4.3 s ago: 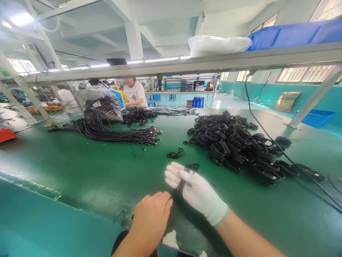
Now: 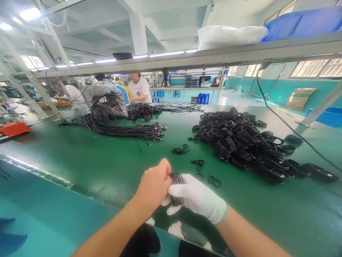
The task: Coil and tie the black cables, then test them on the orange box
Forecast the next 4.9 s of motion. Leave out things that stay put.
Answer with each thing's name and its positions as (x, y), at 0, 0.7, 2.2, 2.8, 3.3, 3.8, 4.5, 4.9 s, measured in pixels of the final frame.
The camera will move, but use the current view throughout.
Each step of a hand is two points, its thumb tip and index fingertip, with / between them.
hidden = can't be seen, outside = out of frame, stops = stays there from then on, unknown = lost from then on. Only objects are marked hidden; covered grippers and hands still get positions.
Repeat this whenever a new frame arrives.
black cable: (177, 188) (177, 190) (183, 181) (214, 158) (197, 171) (199, 182) (184, 181) (189, 175)
small black tie loop: (200, 176) (200, 176) (200, 176) (196, 181) (192, 188) (185, 198) (187, 196) (178, 178)
left hand: (167, 179)/(170, 177) (165, 179)/(175, 178) (166, 161)/(167, 168) (200, 185)/(200, 182) (181, 173)/(182, 178) (176, 203)/(178, 202) (188, 207)/(187, 183) (174, 167)/(171, 178)
right hand: (170, 191)/(164, 191) (169, 197)/(166, 196) (179, 175)/(173, 176) (208, 152)/(203, 149) (184, 167)/(186, 167) (197, 195)/(193, 191) unknown

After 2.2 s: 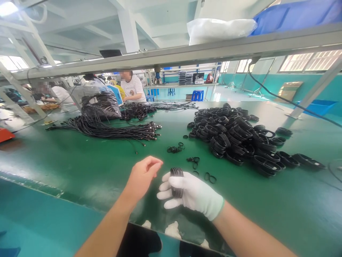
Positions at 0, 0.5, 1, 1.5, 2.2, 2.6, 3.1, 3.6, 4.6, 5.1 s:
black cable: (177, 182) (207, 156) (191, 171) (191, 182) (178, 181) (182, 175) (190, 184) (190, 173) (175, 172) (171, 177)
small black tie loop: (196, 173) (191, 180) (186, 189) (179, 199) (181, 197) (172, 179) (183, 197) hidden hidden hidden
left hand: (159, 162)/(160, 169) (195, 183)/(195, 181) (175, 173)/(176, 178) (169, 206)/(171, 204) (183, 208)/(181, 183) (167, 168)/(165, 179) (170, 197)/(175, 206) (173, 162)/(176, 157) (173, 165)/(178, 162) (162, 169)/(175, 167)
right hand: (172, 176)/(166, 177) (200, 150)/(195, 147) (177, 167)/(180, 166) (189, 197)/(186, 192) unknown

